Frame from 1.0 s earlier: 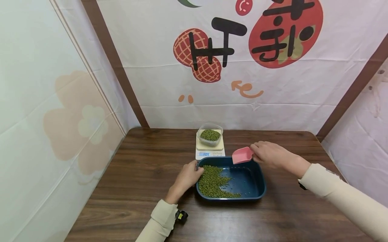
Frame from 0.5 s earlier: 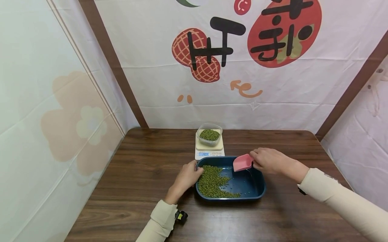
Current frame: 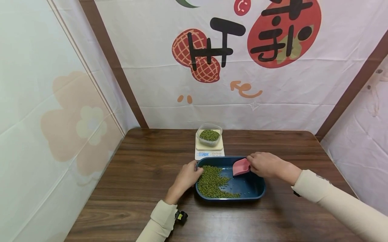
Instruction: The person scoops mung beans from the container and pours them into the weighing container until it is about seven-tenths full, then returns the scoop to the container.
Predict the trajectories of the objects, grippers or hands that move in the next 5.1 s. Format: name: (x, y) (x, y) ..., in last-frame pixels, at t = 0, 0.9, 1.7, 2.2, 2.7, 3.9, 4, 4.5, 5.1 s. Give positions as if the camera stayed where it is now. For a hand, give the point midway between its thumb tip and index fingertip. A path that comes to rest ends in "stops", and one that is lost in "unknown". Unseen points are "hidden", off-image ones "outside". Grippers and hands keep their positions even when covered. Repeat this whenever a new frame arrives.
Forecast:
pink plastic scoop: (241, 167) (233, 166) (225, 167) (221, 167) (218, 166) (212, 170) (212, 170) (213, 168) (216, 164)
right hand: (241, 166) (233, 163) (225, 163) (220, 164) (217, 163) (213, 170) (214, 170) (216, 169) (220, 165)

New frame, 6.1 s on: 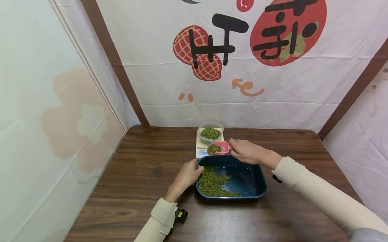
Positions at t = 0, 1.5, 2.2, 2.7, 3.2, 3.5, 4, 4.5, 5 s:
pink plastic scoop: (219, 148) (221, 130) (220, 128) (219, 127) (220, 124) (221, 124) (221, 125) (220, 135) (220, 148)
right hand: (223, 150) (223, 132) (221, 130) (221, 127) (220, 123) (221, 123) (222, 125) (223, 137) (224, 150)

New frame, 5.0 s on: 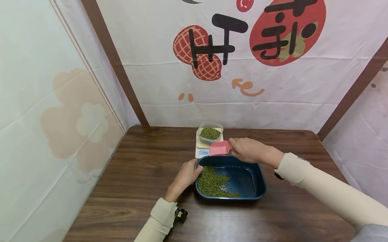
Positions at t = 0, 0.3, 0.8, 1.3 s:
pink plastic scoop: (220, 148) (220, 158) (219, 169) (218, 174)
right hand: (224, 150) (224, 159) (222, 169) (223, 175)

